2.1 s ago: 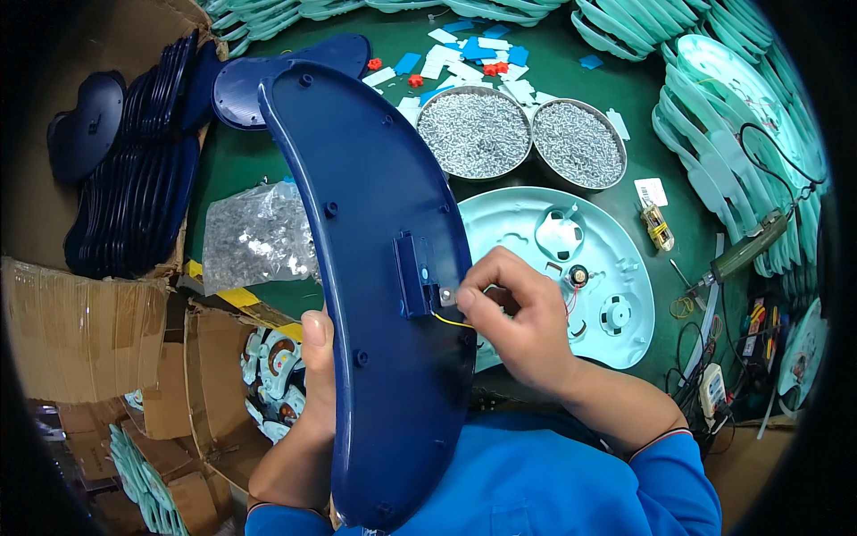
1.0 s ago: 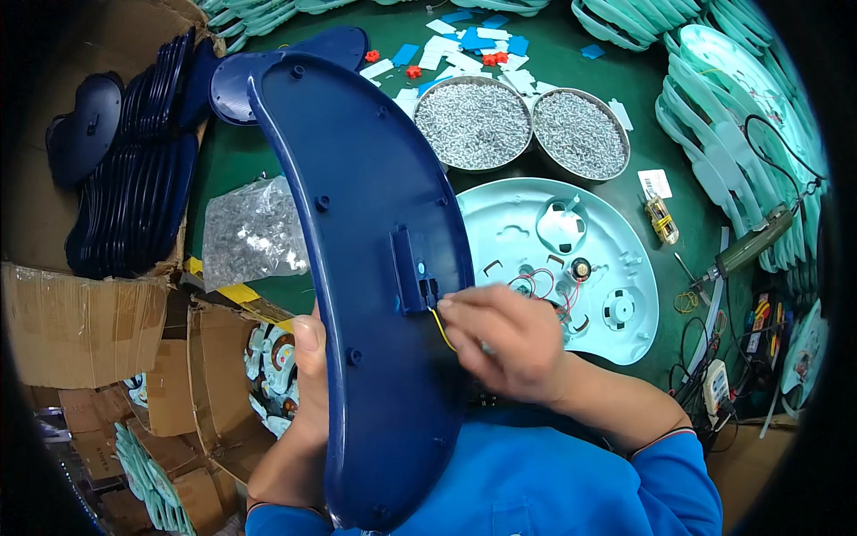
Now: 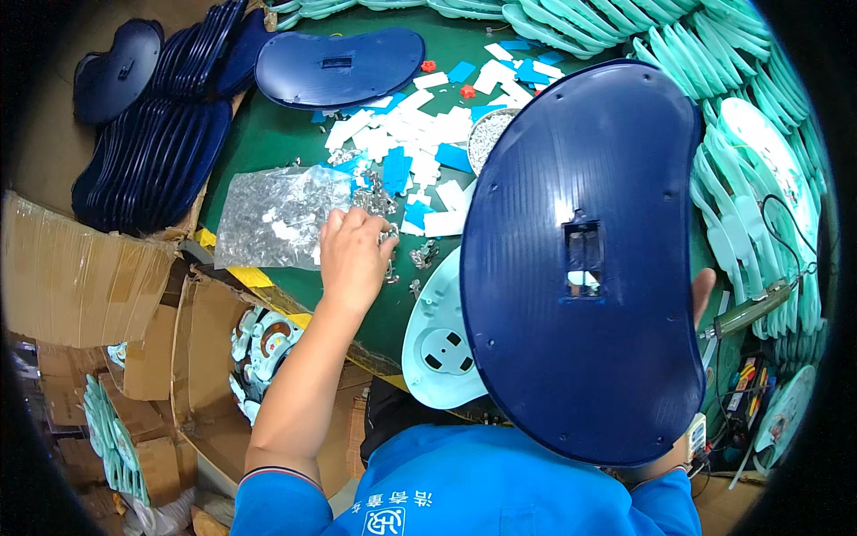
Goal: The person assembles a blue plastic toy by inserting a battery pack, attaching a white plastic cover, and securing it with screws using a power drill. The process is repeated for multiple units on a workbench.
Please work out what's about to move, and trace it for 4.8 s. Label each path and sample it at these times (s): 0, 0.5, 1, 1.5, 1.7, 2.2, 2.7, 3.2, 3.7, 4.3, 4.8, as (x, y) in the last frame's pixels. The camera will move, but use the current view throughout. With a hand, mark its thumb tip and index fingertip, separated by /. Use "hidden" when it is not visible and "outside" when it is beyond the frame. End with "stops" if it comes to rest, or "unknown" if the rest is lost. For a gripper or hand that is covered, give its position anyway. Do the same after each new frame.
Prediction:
navy plastic back panel: (583, 261) (556, 273) (570, 291) (602, 334) (630, 309) (703, 292) (562, 260) (558, 280) stops
yellow battery pack: (670, 276) (670, 276) (670, 276) (670, 276) (670, 276) (670, 276) (683, 255) (549, 234) (551, 242) (549, 241) (668, 230)
small metal battery contact: (388, 233) (488, 259) (522, 279) hidden hidden hidden hidden hidden hidden hidden hidden
left hand: (391, 241)/(384, 231) (473, 266)/(485, 251) (512, 283)/(475, 176) (540, 306)/(504, 172) (544, 274)/(540, 181) (602, 427)/(645, 251) (492, 330)/(534, 285) (534, 391)/(550, 386) (509, 372)/(531, 374) (517, 380)/(540, 408) (497, 383)/(507, 360)
right hand: (702, 247)/(625, 216) (643, 255)/(552, 249) (635, 280)/(556, 272) (688, 355)/(548, 289) (699, 388)/(564, 283) (664, 368)/(642, 226) (671, 260)/(688, 245) (551, 250)/(549, 215) (551, 257)/(551, 224) (549, 257)/(547, 222) (660, 246)/(676, 245)

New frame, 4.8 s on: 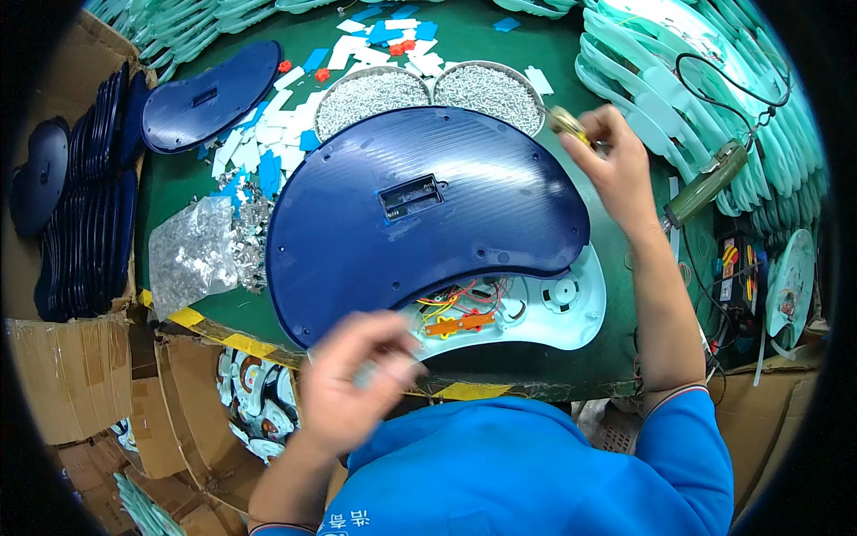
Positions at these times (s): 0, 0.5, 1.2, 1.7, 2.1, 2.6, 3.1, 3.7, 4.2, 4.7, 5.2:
navy plastic back panel: (412, 212) (423, 221) (458, 262) stops
yellow battery pack: (570, 129) (583, 155) (596, 187) stops
white battery cover: hidden hidden hidden (337, 177) (336, 168) (425, 267) (456, 256) stops
green electric screwdriver: (704, 186) (704, 186) (704, 186) (704, 186) (704, 186) (704, 186) (704, 186) (704, 186) (704, 188) (734, 186) (694, 243)
left hand: (399, 350)/(406, 323) (289, 247)/(262, 236) (387, 228)/(341, 201) (331, 190)/(317, 173) (335, 187)/(326, 156) (431, 275)/(412, 245) (435, 286)/(446, 250) (467, 187)/(470, 174) (468, 111)/(463, 107) (491, 147)/(491, 137) (480, 312)/(484, 301)
right hand: (562, 146)/(584, 140) (554, 184)/(565, 163) (495, 205)/(541, 183) (509, 179)/(525, 149) (480, 218)/(483, 174) (460, 249)/(449, 223) (485, 257)/(480, 229) (656, 200)/(678, 174) (691, 187)/(716, 188) (766, 180)/(731, 134) (751, 304)/(647, 126)

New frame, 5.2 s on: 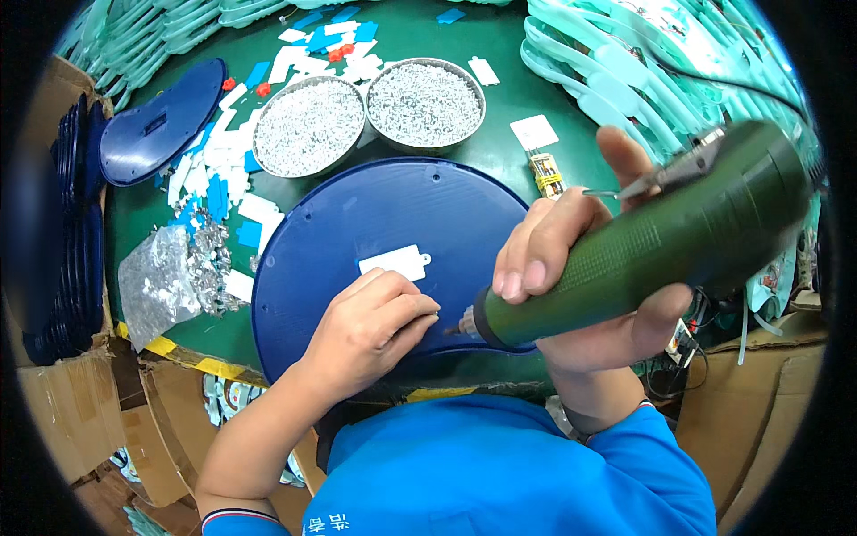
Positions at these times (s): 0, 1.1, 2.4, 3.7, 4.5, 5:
green electric screwdriver: (643, 248) (501, 429) (487, 171) (567, 160) (720, 169) (692, 142)
left hand: (430, 320)/(431, 309) (423, 335)/(420, 321) (340, 153)/(334, 150) (397, 261)/(410, 247) (514, 231)/(515, 212) (506, 244)/(506, 231)
right hand: (715, 319)/(585, 113) (590, 475)/(472, 248) (500, 268)/(463, 119) (525, 264)/(456, 137) (699, 222)/(615, 117) (639, 207)/(563, 118)

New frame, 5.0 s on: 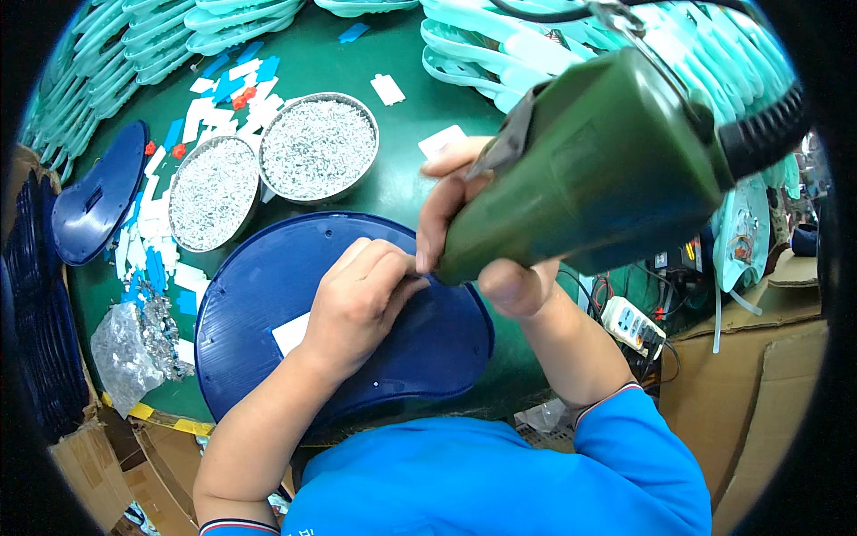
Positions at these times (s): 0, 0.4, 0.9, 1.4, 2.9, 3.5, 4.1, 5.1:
green electric screwdriver: (589, 174) (663, 304) (634, 316) (590, 191) (525, 137) (502, 138) (385, 104) (136, 203)
left hand: (417, 284)/(413, 272) (464, 329)/(446, 321) (467, 357)/(449, 338) (319, 159)/(321, 150) (332, 230)/(331, 223) (322, 245)/(327, 242) (322, 250)/(313, 243) (218, 298)/(209, 297)
right hand: (510, 277)/(442, 147) (670, 370)/(552, 199) (602, 414)/(490, 275) (610, 261)/(461, 144) (603, 171)/(445, 43) (625, 193)/(413, 31) (286, 205)/(308, 117) (100, 308)/(151, 177)

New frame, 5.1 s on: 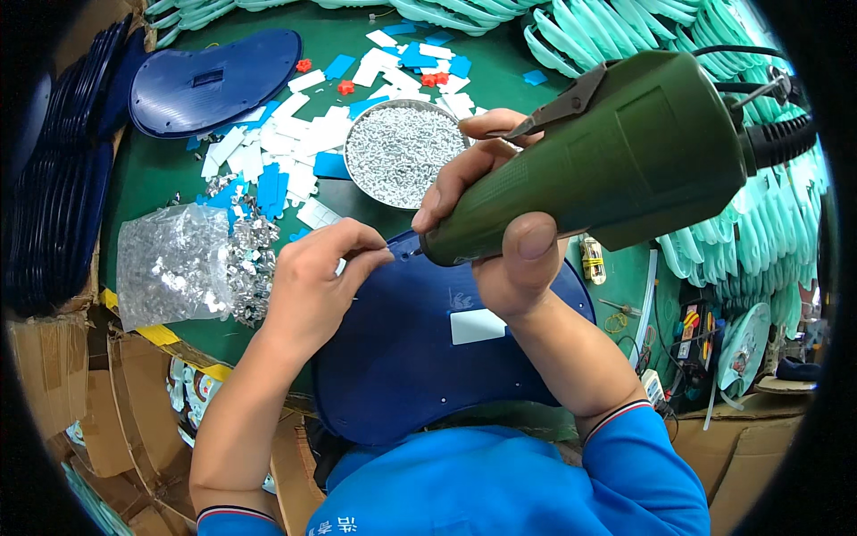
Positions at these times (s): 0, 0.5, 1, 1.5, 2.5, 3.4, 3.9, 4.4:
navy plastic back panel: (449, 328) (449, 328) (449, 328) (449, 328) (449, 328) (441, 311) (176, 463) hidden
white battery cover: (478, 326) (478, 326) (478, 326) (478, 326) hidden (444, 379) (183, 486) hidden
green electric screwdriver: (589, 167) (535, 164) (485, 291) (434, 229) (472, 488) (670, 358) (678, 255) (686, 258)
left hand: (383, 258)/(373, 253) (388, 276)/(379, 263) (344, 341)/(329, 322) (362, 342)/(343, 311) (348, 416)/(330, 405) (321, 426)/(299, 413) (142, 453)/(129, 432) (122, 209)/(132, 204)
right hand: (536, 234)/(462, 112) (479, 251)/(415, 127) (392, 440)/(321, 216) (351, 380)/(302, 221) (520, 518)/(345, 393) (697, 283)/(672, 231) (676, 232)/(669, 221) (694, 246)/(724, 245)

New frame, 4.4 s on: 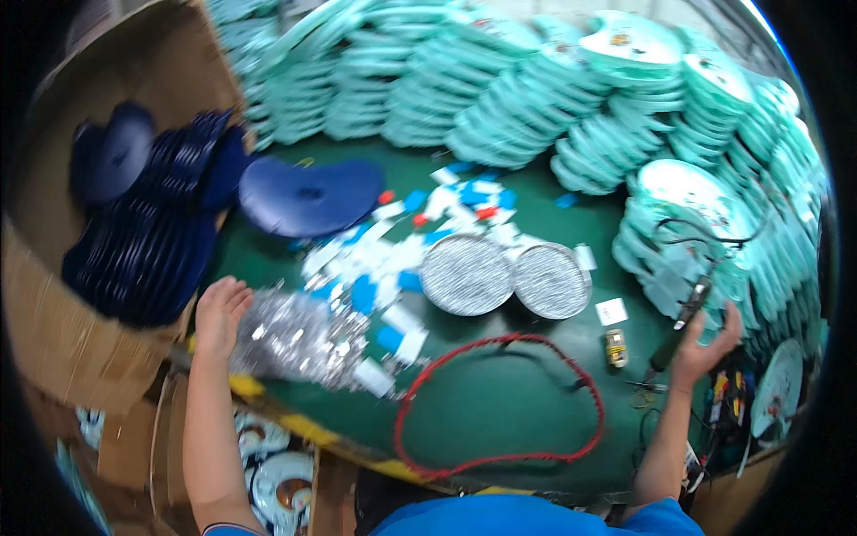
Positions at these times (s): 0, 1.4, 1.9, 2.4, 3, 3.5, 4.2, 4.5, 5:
navy plastic back panel: (311, 196) (203, 397) (264, 442) (389, 437) (429, 412) (433, 406) (435, 408) (430, 407) (426, 406)
mint toy shell with wiring: (694, 201) (507, 382) (529, 390) stops
left hand: (223, 281)/(229, 280) (251, 326)/(277, 309) (295, 338)/(336, 318) (282, 419)/(373, 391) (310, 424)/(412, 395) (364, 435)/(428, 399) (383, 433)/(404, 383) (358, 428)/(416, 400) (367, 433)/(430, 416)
right hand: (700, 310)/(725, 299) (628, 354)/(620, 324) (464, 437)/(455, 420) (428, 423)/(421, 419) (459, 405)/(458, 399) (460, 414)/(457, 405) (473, 419)/(466, 405) (468, 410)/(462, 401) (466, 416)/(460, 404)

